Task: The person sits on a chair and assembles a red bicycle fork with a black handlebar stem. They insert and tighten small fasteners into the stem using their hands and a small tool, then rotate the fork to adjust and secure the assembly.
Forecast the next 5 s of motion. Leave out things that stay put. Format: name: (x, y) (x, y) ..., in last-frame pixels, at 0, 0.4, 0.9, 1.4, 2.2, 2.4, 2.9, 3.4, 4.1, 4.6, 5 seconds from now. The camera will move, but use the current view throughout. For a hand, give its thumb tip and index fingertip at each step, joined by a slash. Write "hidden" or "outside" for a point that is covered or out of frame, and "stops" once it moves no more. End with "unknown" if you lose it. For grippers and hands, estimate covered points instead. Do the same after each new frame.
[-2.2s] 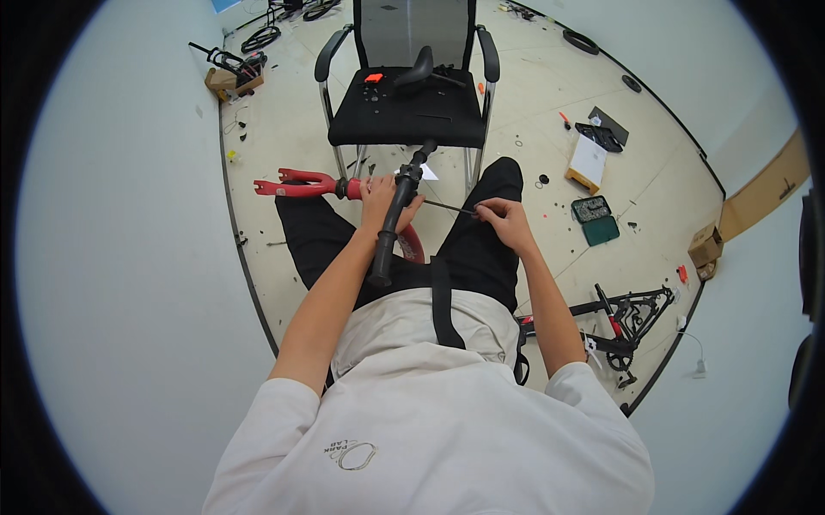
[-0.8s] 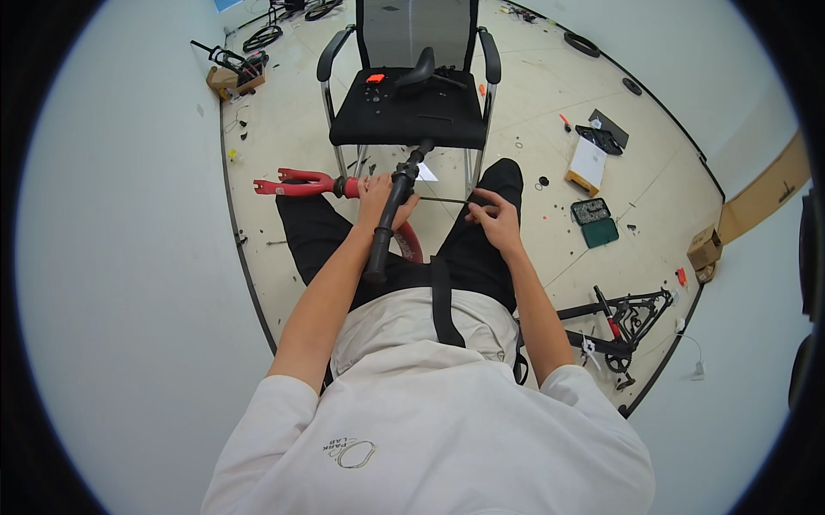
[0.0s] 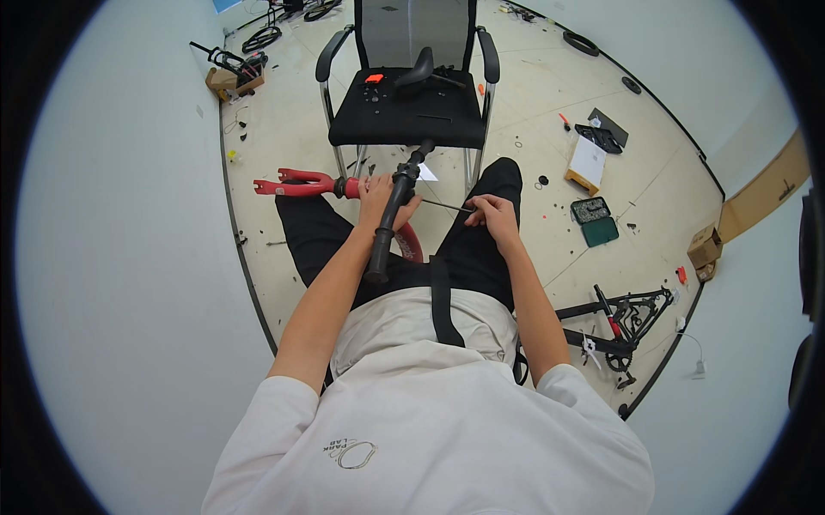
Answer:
long black hex key: (446, 206) (443, 203) (441, 202) (440, 201) (442, 203) (443, 207) (440, 201) (440, 202) (436, 205) (429, 205) (430, 201)
left hand: (417, 201)/(399, 186) (418, 205)/(400, 185) (414, 205)/(397, 183) (414, 205)/(397, 186) (414, 204)/(399, 188) (413, 206)/(399, 187) (408, 203)/(397, 183) (410, 201)/(397, 185) (406, 206)/(393, 184) (400, 206)/(387, 186) (400, 203)/(385, 187)
right hand: (476, 197)/(466, 205) (471, 207)/(466, 200) (466, 207)/(462, 220) (467, 221)/(465, 202) (470, 211)/(469, 194) (466, 217)/(470, 196) (465, 207)/(459, 218) (465, 214)/(460, 206) (463, 200)/(452, 216) (452, 207)/(455, 223) (454, 196)/(454, 218)

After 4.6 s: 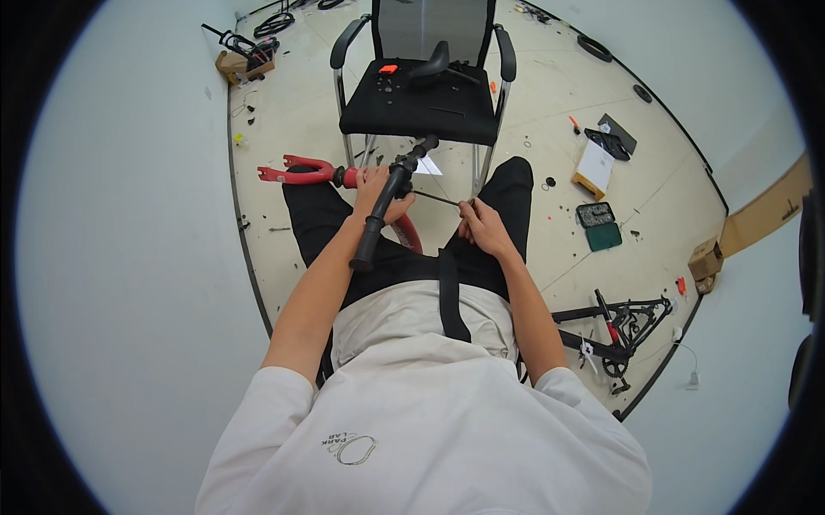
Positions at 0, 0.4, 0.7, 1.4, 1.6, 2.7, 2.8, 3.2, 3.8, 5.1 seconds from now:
long black hex key: (438, 198) (440, 194) (437, 195) (437, 205) (439, 207) (440, 207) (440, 208) (437, 203) (431, 209) (462, 204)
left hand: (409, 198)/(397, 177) (409, 194)/(395, 178) (410, 189)/(396, 181) (410, 194)/(400, 178) (413, 196)/(400, 178) (411, 195)/(399, 177) (411, 194)/(398, 177) (406, 200)/(396, 179) (404, 205)/(397, 178) (422, 201)/(416, 177)
right hand: (461, 202)/(463, 219) (464, 191)/(463, 213) (463, 188)/(458, 208) (453, 215)/(455, 200) (449, 217)/(450, 202) (465, 205)/(462, 204) (462, 211)/(460, 207) (463, 212)/(461, 203) (446, 208)/(438, 211) (435, 200)/(441, 200)

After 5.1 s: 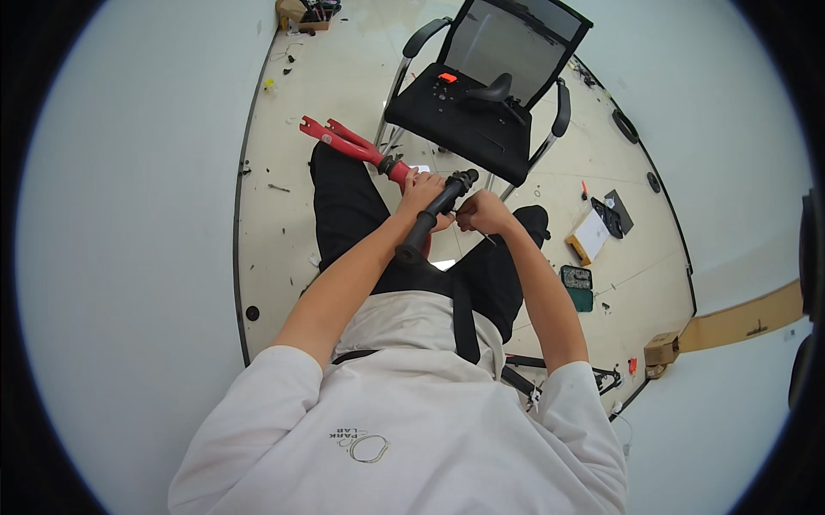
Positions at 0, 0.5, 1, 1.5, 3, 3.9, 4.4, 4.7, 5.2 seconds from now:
long black hex key: (482, 232) (485, 239) (463, 215) stops

